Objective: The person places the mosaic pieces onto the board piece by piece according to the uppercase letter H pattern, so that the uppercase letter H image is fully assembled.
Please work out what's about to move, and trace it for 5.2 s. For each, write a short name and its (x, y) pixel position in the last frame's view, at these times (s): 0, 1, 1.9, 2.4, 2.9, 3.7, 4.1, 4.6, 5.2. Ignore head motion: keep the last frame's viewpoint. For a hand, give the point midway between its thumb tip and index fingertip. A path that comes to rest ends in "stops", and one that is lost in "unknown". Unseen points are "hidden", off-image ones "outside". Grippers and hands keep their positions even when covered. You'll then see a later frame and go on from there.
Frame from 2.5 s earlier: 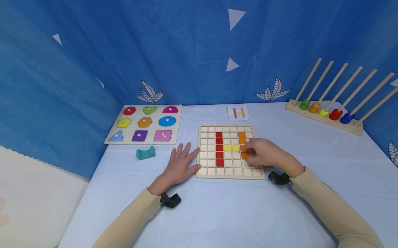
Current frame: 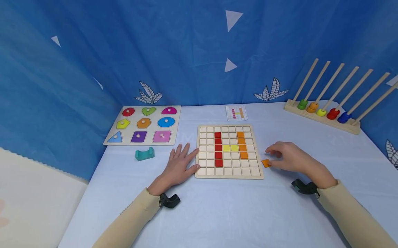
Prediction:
orange square mosaic tile: (266, 163) (266, 163) (266, 160) (266, 159) (266, 158) (263, 157) (253, 159) (248, 160) (246, 162)
right hand: (268, 160) (266, 166) (266, 164) (267, 162) (267, 160) (262, 160) (253, 162) (246, 163) (245, 165)

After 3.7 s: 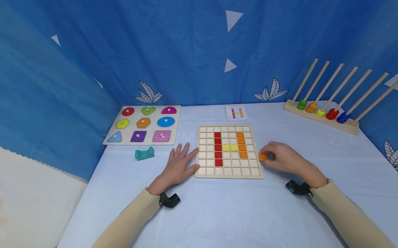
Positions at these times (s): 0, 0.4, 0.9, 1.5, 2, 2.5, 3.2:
orange square mosaic tile: (262, 157) (253, 158) (248, 160) (246, 162) (246, 162) (245, 162) hidden
right hand: (262, 160) (253, 161) (246, 163) stops

